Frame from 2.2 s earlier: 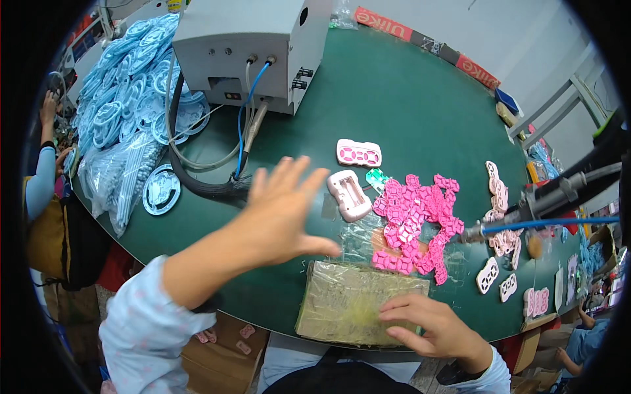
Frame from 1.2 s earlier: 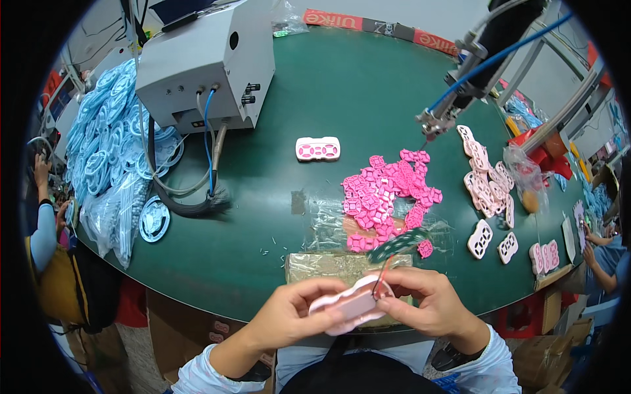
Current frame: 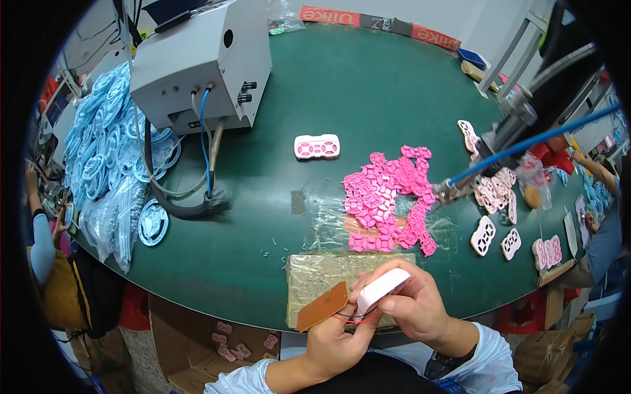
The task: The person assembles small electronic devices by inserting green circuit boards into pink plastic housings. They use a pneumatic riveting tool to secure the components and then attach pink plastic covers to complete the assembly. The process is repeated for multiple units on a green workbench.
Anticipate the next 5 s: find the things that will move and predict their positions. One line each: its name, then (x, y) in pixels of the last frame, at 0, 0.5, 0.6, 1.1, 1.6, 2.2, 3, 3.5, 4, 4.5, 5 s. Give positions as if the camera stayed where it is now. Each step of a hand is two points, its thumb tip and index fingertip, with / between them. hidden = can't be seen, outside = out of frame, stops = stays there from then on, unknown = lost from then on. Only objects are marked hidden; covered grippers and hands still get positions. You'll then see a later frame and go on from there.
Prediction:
pale pink back housing: (383, 290) (392, 312) (392, 314) (370, 313) (370, 318) (351, 321) (358, 312) (361, 315) (365, 306) stops
green circuit board: (322, 305) (343, 303) (344, 307) (394, 261) (380, 285) (359, 299) (360, 305) (380, 306) (373, 318) stops
left hand: (380, 312)/(372, 286) (372, 328)/(373, 313) (369, 332)/(379, 312) (362, 324)/(370, 295) (365, 307)/(359, 275) (335, 309)/(339, 292) (340, 318)/(347, 306) (359, 329)/(367, 316) (350, 333)/(359, 323) (352, 330)/(354, 320) (354, 321)/(359, 281)
right hand: (377, 306)/(366, 282) (395, 276)/(376, 277) (382, 289)/(372, 287) (405, 256)/(396, 234) (395, 281)/(394, 246) (374, 321)/(372, 312) (380, 315)/(376, 301) (385, 319)/(388, 304) (388, 326)/(381, 320) (382, 333)/(382, 315) (394, 318)/(388, 311)

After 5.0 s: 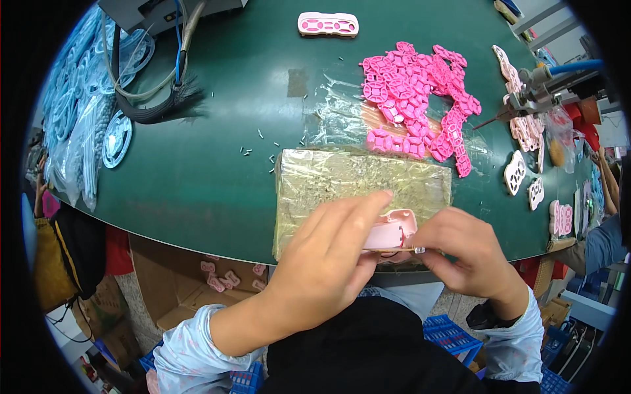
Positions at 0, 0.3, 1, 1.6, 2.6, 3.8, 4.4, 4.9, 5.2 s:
green circuit board: (394, 251) (396, 247) (387, 248) (391, 238) (386, 232) stops
left hand: (367, 254)/(384, 196) (362, 252)/(386, 216) (359, 265)/(368, 241) (366, 273)/(379, 233) (363, 273)/(373, 232) (359, 270)/(375, 244) stops
right hand: (419, 256)/(416, 245) (424, 249)/(414, 239) (420, 248)/(389, 230) (423, 247)/(393, 210) (423, 252)/(404, 230) (418, 267)/(411, 252) (413, 281)/(408, 255) (415, 279)/(410, 250) (404, 282)/(401, 253)

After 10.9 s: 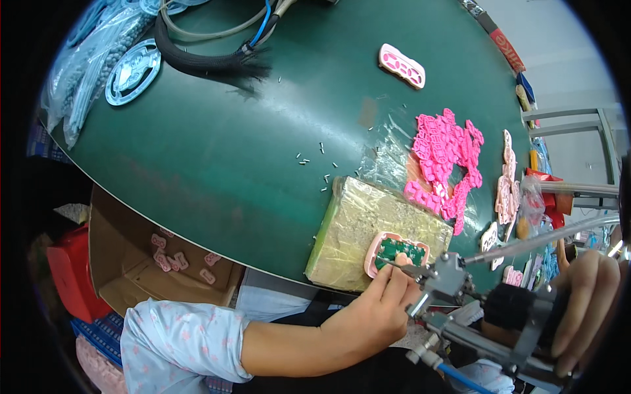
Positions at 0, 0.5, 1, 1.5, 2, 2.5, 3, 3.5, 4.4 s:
pale pink back housing: (396, 256) (418, 260) stops
pale pink front cover with holes: (488, 238) (488, 238) (488, 238) (490, 238) (458, 255) (446, 274) (425, 246) (436, 227) (444, 248)
bright pink button pad: hidden hidden hidden (445, 156) (461, 267) (433, 285) (473, 255) (446, 233) (449, 254)
pneumatic fastening tool with blue hose: hidden (610, 228) (607, 167) (593, 154) stops
left hand: (389, 316)/(393, 291) (381, 206)/(394, 192) (405, 146)/(419, 141) (454, 173)/(447, 168) (438, 277)/(476, 276) (416, 295)/(441, 295) (425, 260)/(428, 206) (441, 234)/(437, 218) (445, 261)/(444, 228)

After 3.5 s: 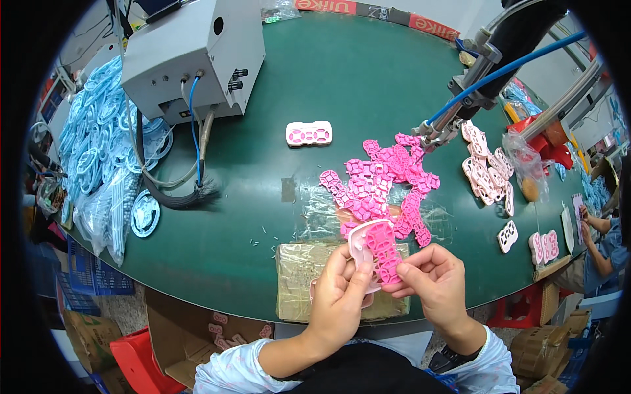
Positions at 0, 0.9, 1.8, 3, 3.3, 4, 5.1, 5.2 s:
pale pink back housing: (315, 291) (315, 291) (315, 291) (315, 291) (315, 291) (326, 285) (333, 300) (335, 295)
pale pink front cover with holes: (367, 254) (380, 269) (385, 279) (396, 271) (370, 307) (357, 312) (348, 304) (348, 308)
bright pink button pad: (385, 254) (386, 273) (390, 283) (398, 276) (369, 313) (355, 309) (348, 303) (347, 311)
left hand: (366, 260)/(367, 246) (383, 281)/(380, 251) (388, 291)/(387, 263) (376, 291)/(367, 247) (357, 316)/(366, 272) (338, 332)/(340, 316) (327, 311)/(330, 287) (321, 317)/(322, 290)
right hand: (400, 266)/(402, 265) (393, 254)/(391, 245) (398, 265)/(397, 256) (395, 314)/(382, 239) (397, 313)/(391, 301) (370, 325)/(355, 314) (365, 318)/(352, 292) (377, 314)/(378, 260)

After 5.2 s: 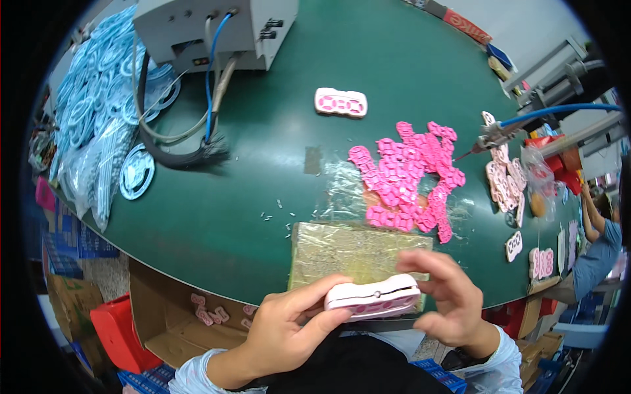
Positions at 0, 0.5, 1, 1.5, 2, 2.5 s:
pale pink back housing: (373, 292) (391, 310) (376, 304) (371, 302) (368, 295) (364, 268)
pale pink front cover with holes: (374, 303) (392, 316) (377, 296) (369, 292) (367, 284) (365, 280)
bright pink button pad: (375, 307) (377, 297) (379, 287) (366, 286) (365, 280) hidden
left hand: (345, 313)/(347, 281) (375, 335)/(382, 299) (363, 277)/(377, 282) (357, 270)/(364, 288) (351, 313)/(355, 282) (360, 284)/(378, 245)
right hand: (412, 315)/(418, 255) (410, 315)/(407, 288) (399, 305)/(407, 271) (384, 309)/(388, 286) (374, 303)/(381, 279) (377, 266)/(376, 247)

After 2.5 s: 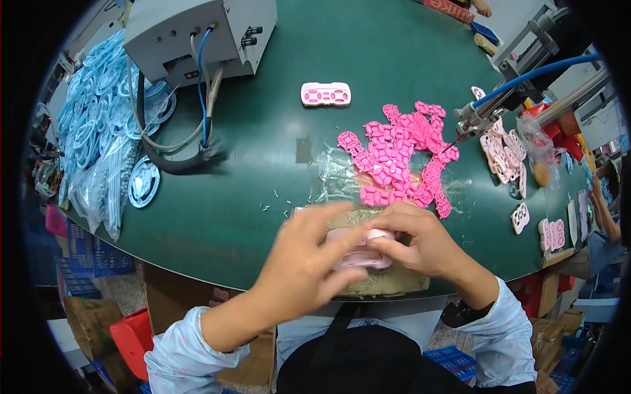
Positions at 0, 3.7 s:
left hand: (355, 265)/(366, 223) (395, 281)/(393, 243)

